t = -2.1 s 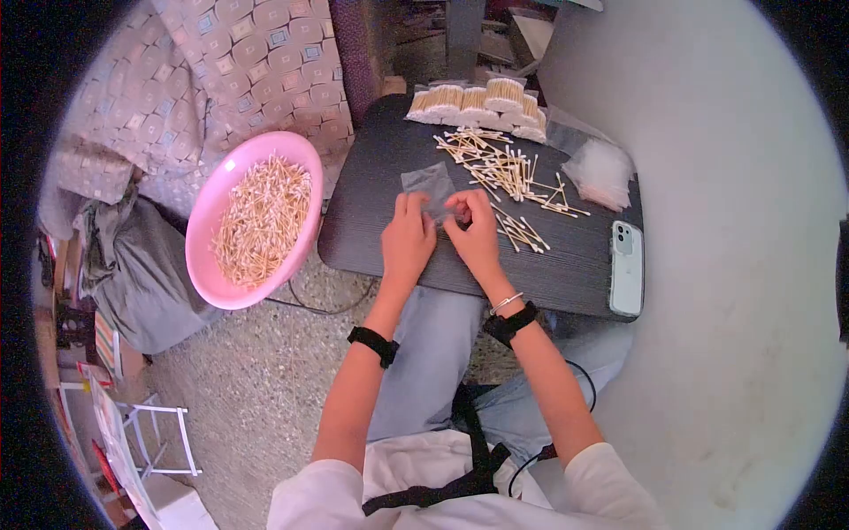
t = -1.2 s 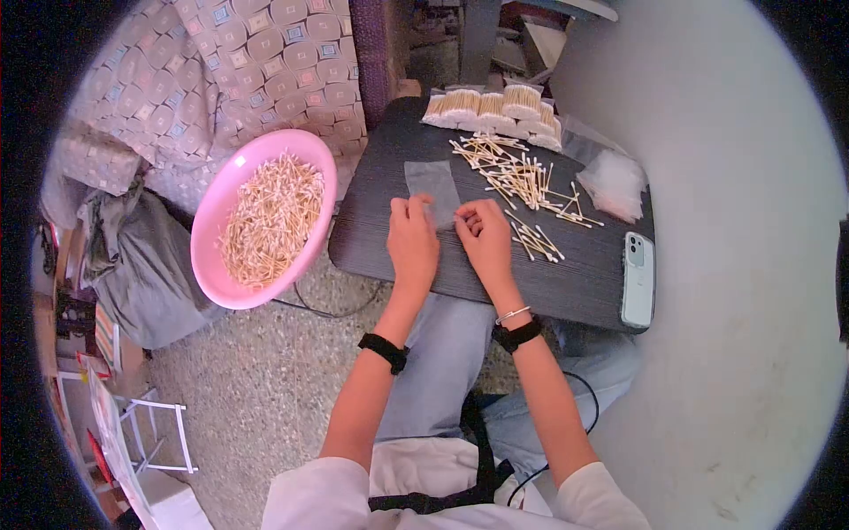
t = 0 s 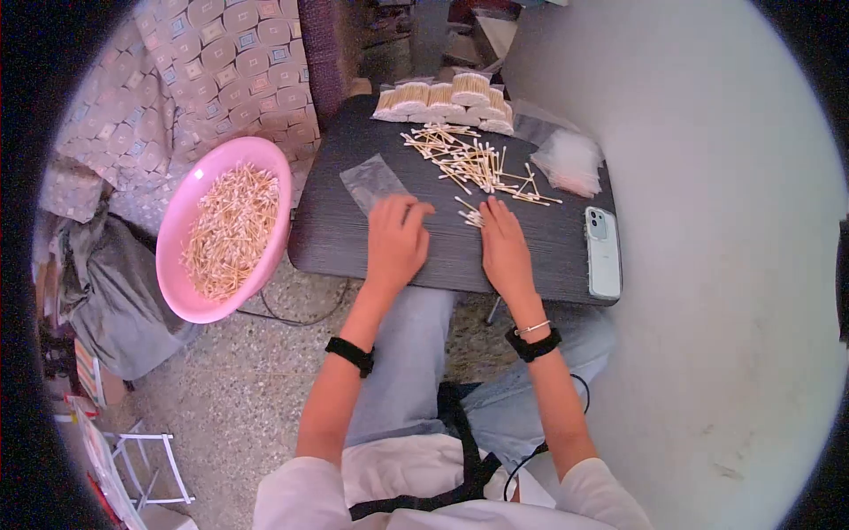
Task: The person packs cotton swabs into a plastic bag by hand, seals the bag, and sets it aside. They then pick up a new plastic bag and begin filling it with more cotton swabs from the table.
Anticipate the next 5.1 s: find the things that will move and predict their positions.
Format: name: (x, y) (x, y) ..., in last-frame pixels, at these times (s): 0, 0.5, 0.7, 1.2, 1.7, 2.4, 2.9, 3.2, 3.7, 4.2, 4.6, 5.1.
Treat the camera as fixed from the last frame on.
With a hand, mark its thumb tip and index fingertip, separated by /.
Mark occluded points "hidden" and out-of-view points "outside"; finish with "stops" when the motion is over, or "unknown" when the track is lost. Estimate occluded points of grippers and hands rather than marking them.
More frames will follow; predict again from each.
small bunch of cotton swabs: (478, 215) (478, 227) stops
left hand: (419, 231)/(425, 208) (465, 240)/(468, 209) (468, 241)/(473, 210) (467, 236)/(468, 226) (467, 229)/(469, 221) (464, 233)/(468, 223) (467, 235)/(467, 224) (464, 232)/(464, 224) (464, 227)/(464, 214) (453, 220)/(459, 209) (455, 226)/(461, 218) (456, 224)/(455, 219)
right hand: (484, 231)/(487, 206) (476, 242)/(468, 224) (479, 241)/(477, 222) (484, 237)/(483, 232) (484, 234)/(485, 223) (483, 234)/(484, 227) (484, 232)/(487, 229) (485, 232)/(487, 229) (489, 230)/(488, 225) (496, 225)/(495, 220) stops

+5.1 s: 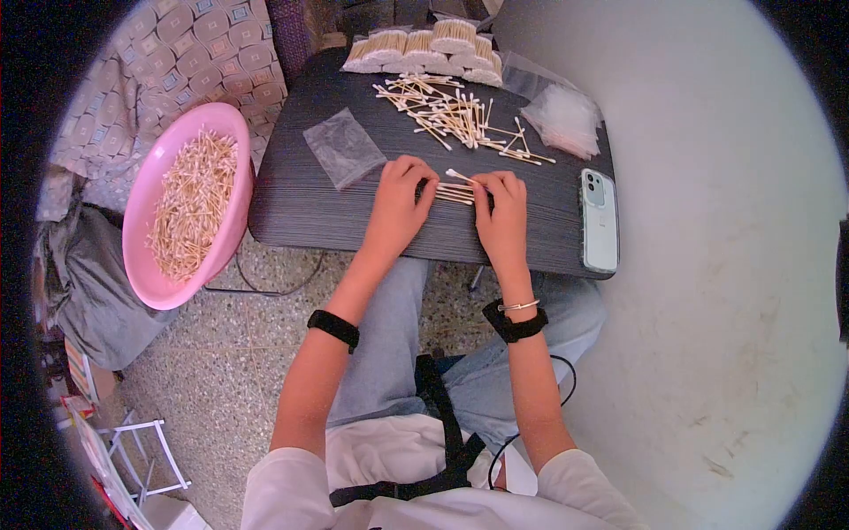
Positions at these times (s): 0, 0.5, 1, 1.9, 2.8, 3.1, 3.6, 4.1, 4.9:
left hand: (433, 184)/(431, 178) (440, 185)/(443, 176) (439, 184)/(442, 171) (446, 192)/(453, 173) (454, 200)/(454, 162) (455, 201)/(454, 168) stops
right hand: (477, 187)/(479, 182) (482, 185)/(481, 179) (482, 185)/(482, 178) (490, 184)/(486, 173) (462, 189)/(461, 160) (515, 176)/(531, 145) (513, 186)/(518, 163) (501, 204)/(504, 173) (478, 197)/(476, 171)

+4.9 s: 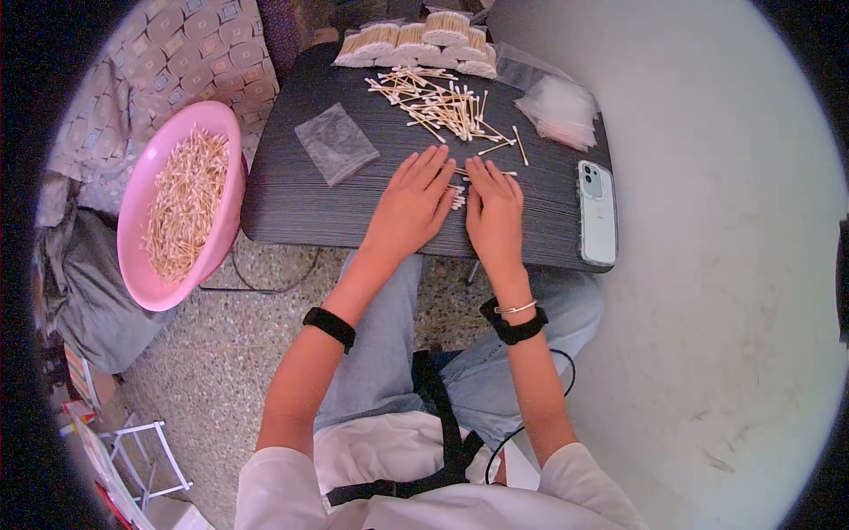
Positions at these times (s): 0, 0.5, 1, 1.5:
right hand: (473, 190)/(470, 163) (483, 196)/(482, 163) (484, 194)/(474, 160) (493, 172)/(500, 147)

